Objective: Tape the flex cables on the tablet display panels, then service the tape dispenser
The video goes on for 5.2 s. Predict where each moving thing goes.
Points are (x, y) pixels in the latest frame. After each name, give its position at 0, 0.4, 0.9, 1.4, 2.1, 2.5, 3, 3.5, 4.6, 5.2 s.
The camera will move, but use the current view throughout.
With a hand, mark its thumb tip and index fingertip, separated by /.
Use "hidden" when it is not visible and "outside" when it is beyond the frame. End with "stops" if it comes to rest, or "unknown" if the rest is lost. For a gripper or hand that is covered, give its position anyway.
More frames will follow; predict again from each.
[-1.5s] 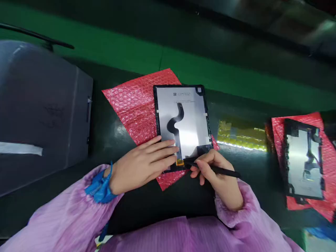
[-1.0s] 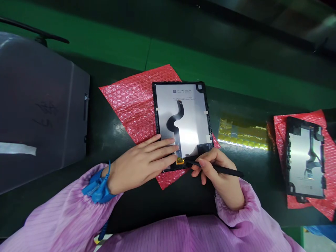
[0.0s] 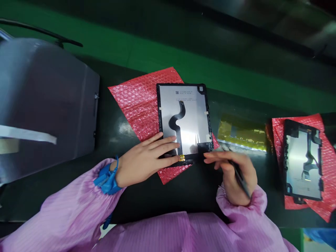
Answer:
black tweezers: (238, 174) (201, 183) (201, 184) (202, 186) (236, 249) (227, 229) (232, 217) (237, 216) (188, 110) (198, 109)
white tape piece: hidden outside outside outside hidden (176, 235) outside (189, 233) (168, 122) (172, 111)
white tape piece: hidden hidden hidden hidden hidden outside outside (179, 201) (165, 129) (163, 130)
left hand: (163, 159)/(181, 160) (3, 221)/(38, 200) outside unknown
right hand: (216, 164)/(211, 159) (188, 185)/(184, 182) (190, 184)/(184, 182) (190, 184)/(184, 183) (213, 242)/(200, 233) (186, 233)/(217, 246) (186, 230)/(217, 215) (189, 239)/(226, 225) (166, 121)/(186, 115) (174, 108)/(190, 110)

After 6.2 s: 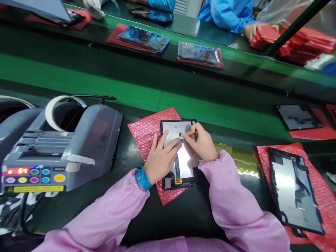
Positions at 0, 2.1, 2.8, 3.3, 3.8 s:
black tweezers: (196, 133) hidden (187, 144) (218, 154) outside
tablet display panel: (299, 117) (278, 103) (161, 125) (182, 158) (178, 156)
red bubble wrap bag: (311, 126) (301, 119) (190, 144) (184, 181) (182, 169)
left hand: (174, 153)/(183, 145) (159, 142)/(163, 129) (166, 133)/(165, 128) (170, 138)/(171, 135) (181, 147)/(192, 135)
right hand: (182, 135)/(193, 134) (263, 111)/(263, 106) (169, 145)/(179, 137) (207, 150)/(213, 152) outside

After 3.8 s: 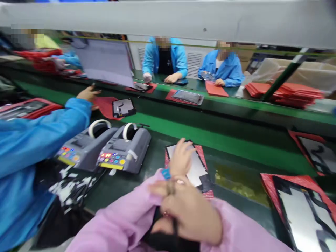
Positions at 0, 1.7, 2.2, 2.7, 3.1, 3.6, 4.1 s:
black tweezers: (173, 213) hidden (226, 180) (247, 197) (263, 191) (239, 177) (240, 179)
red bubble wrap bag: (190, 176) (188, 183) stops
left hand: (190, 159)/(198, 151) (187, 139)/(194, 135) (184, 154)/(191, 149) (173, 171)/(180, 161) (184, 185)/(195, 173) stops

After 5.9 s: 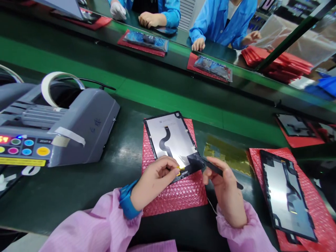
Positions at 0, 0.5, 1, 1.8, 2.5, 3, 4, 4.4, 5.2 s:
black tweezers: (218, 172) (206, 177) (210, 172) (198, 160) (191, 161) (190, 162) (190, 162) (190, 162) (152, 181)
yellow tape piece: (180, 169) (180, 169) (175, 157) (176, 169) (173, 174) (172, 174) (172, 174) (172, 174) hidden
left hand: (179, 170)/(178, 174) (179, 169)/(179, 172) (170, 167)/(176, 165) (171, 174)/(176, 175) (164, 183)/(168, 161) (165, 182)/(168, 164) (164, 183)/(168, 166) (164, 182)/(168, 173) (111, 216)/(124, 214)
right hand: (225, 168)/(209, 161) (205, 175)/(200, 172) (210, 168)/(204, 170) (176, 172)/(193, 167) (177, 173)/(193, 172) (175, 172)/(191, 174) (176, 172)/(189, 175) (176, 172)/(190, 175) (141, 202)/(156, 197)

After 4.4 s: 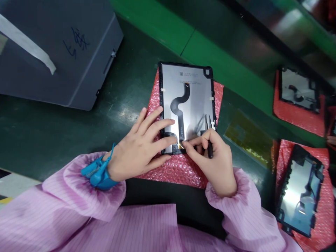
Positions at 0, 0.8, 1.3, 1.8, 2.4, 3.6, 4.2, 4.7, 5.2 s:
black tweezers: (209, 137) (156, 149) (114, 148) (98, 145) (195, 182) hidden outside outside (271, 153)
tablet display panel: (299, 90) (299, 90) (299, 90) (299, 90) (299, 90) hidden outside (312, 193) (312, 193)
red bubble wrap bag: (299, 102) (299, 102) (299, 102) (299, 102) (299, 102) outside outside (304, 193) (304, 193)
left hand: (168, 153)/(175, 144) (98, 178)/(116, 178) (5, 200)/(37, 190) outside outside (170, 134)/(188, 117) unknown
right hand: (186, 145)/(204, 153) (139, 170)/(159, 170) (91, 179)/(117, 173) (91, 179)/(86, 169) (184, 187)/(174, 178) unknown

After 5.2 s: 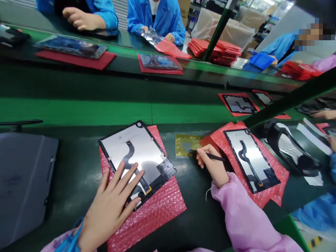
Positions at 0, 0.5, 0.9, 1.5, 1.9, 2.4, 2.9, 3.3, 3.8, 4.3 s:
black tweezers: (208, 155) (204, 154) (204, 155) (193, 168) (171, 182) stops
tablet display panel: (137, 163) (137, 163) (137, 163) (131, 168) (133, 168) (137, 165) stops
yellow tape piece: hidden hidden (186, 153) (165, 171) (148, 195) stops
left hand: (138, 195)/(145, 171) (140, 196)/(145, 171) (140, 197)/(145, 171) (139, 198)/(143, 175) (136, 210)/(147, 198) (136, 206)/(148, 192) (136, 207)/(149, 194) (137, 206)/(148, 193) (138, 205)/(149, 191) (137, 207)/(152, 196)
right hand: (196, 149)/(199, 154) (191, 147)/(196, 153) (192, 149)/(198, 153) (184, 163)/(191, 168) (155, 184)/(167, 186) stops

